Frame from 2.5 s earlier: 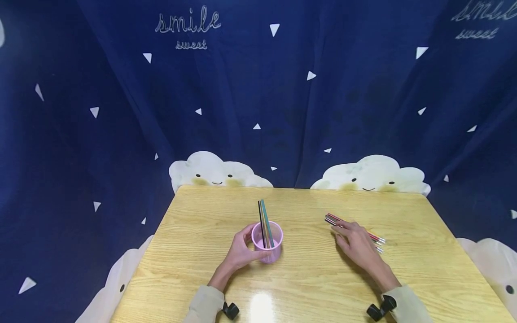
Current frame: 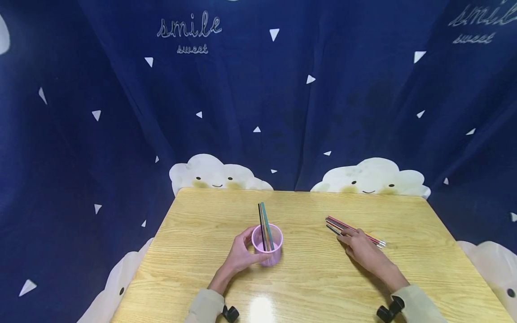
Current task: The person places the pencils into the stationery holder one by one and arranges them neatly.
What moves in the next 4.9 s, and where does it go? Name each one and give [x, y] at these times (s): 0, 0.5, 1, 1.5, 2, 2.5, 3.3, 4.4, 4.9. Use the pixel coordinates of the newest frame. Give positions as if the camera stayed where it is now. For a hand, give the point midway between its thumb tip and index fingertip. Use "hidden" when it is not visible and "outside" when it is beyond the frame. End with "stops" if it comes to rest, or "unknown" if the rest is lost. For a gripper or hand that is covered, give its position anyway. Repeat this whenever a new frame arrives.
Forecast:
dark blue pencil: [352, 242] [346, 241] [337, 239] [321, 224] [306, 212] [287, 207] [274, 226] [268, 227] [268, 227]
right hand: [344, 240] [342, 241] [334, 234] [320, 221] [306, 209] [288, 207] [274, 222] [291, 224] [311, 229]

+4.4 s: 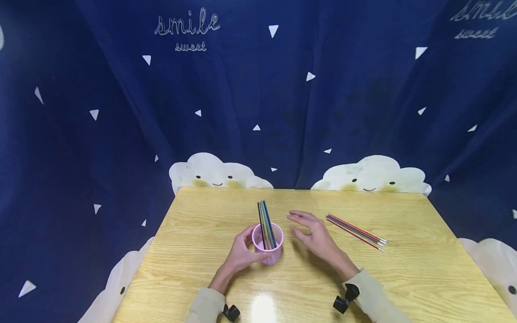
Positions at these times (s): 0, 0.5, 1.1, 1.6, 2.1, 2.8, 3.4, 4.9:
red pencil with dark stripes: [355, 234] [355, 234] [355, 234] [354, 234] [353, 236] [352, 237] [349, 238] [341, 233]
right hand: [292, 223] [312, 228] [338, 230] [344, 233] [341, 234] [341, 235] [341, 236] [338, 228]

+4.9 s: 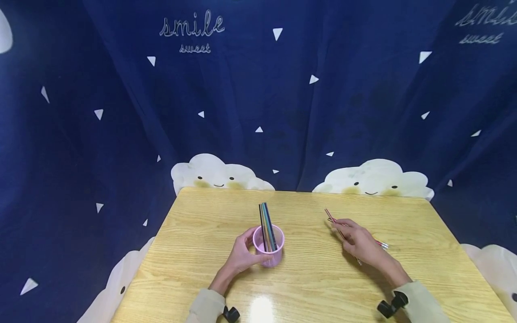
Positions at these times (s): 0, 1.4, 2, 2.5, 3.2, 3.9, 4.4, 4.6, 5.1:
red pencil with dark stripes: [343, 237] [299, 205] [277, 219] [276, 225] stops
right hand: [339, 232] [300, 205] [278, 217] [276, 223] [276, 226] [302, 223] [323, 228] [333, 229] [342, 232]

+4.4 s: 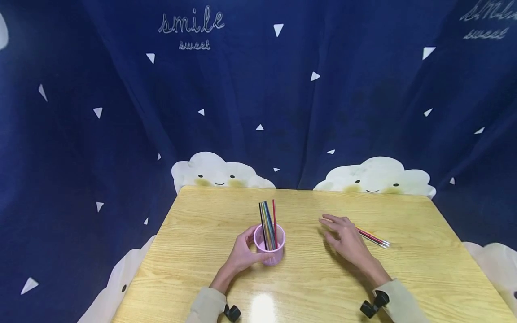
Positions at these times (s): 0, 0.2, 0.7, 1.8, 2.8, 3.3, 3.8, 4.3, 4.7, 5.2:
black pencil: [359, 232] [359, 232] [358, 233] [356, 236] [351, 240] [352, 240] [347, 239] [337, 230] [322, 215] [301, 206]
right hand: [324, 226] [334, 227] [343, 230] [342, 233] [343, 237] [346, 237] [343, 238] [333, 226] [322, 212] [303, 204]

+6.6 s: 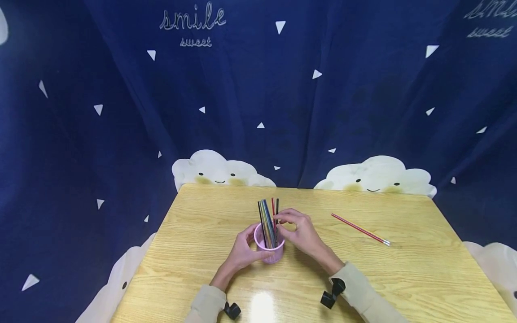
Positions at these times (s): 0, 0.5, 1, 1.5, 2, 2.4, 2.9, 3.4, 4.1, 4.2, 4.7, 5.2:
bright red pencil: [360, 229] [360, 229] [360, 229] [360, 229] [360, 229] [360, 229] [360, 229] [361, 232] [357, 239] stops
right hand: [277, 222] [282, 223] [302, 221] [319, 223] [336, 225] [344, 228] [345, 229] [345, 232] [349, 234] stops

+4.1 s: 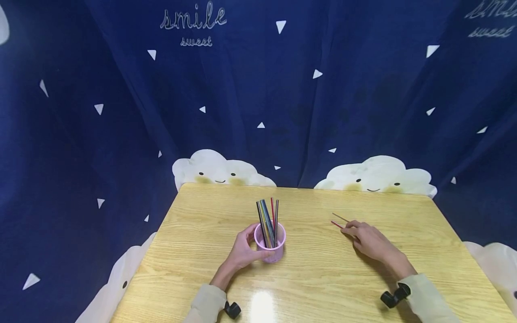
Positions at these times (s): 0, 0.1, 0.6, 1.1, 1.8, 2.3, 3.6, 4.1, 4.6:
bright red pencil: [357, 239] [357, 239] [357, 239] [354, 237] [349, 237] [339, 227] [292, 206] [282, 220] [279, 225]
right hand: [349, 233] [350, 234] [349, 234] [350, 233] [343, 234] [338, 223] [294, 208] [285, 219] [281, 225]

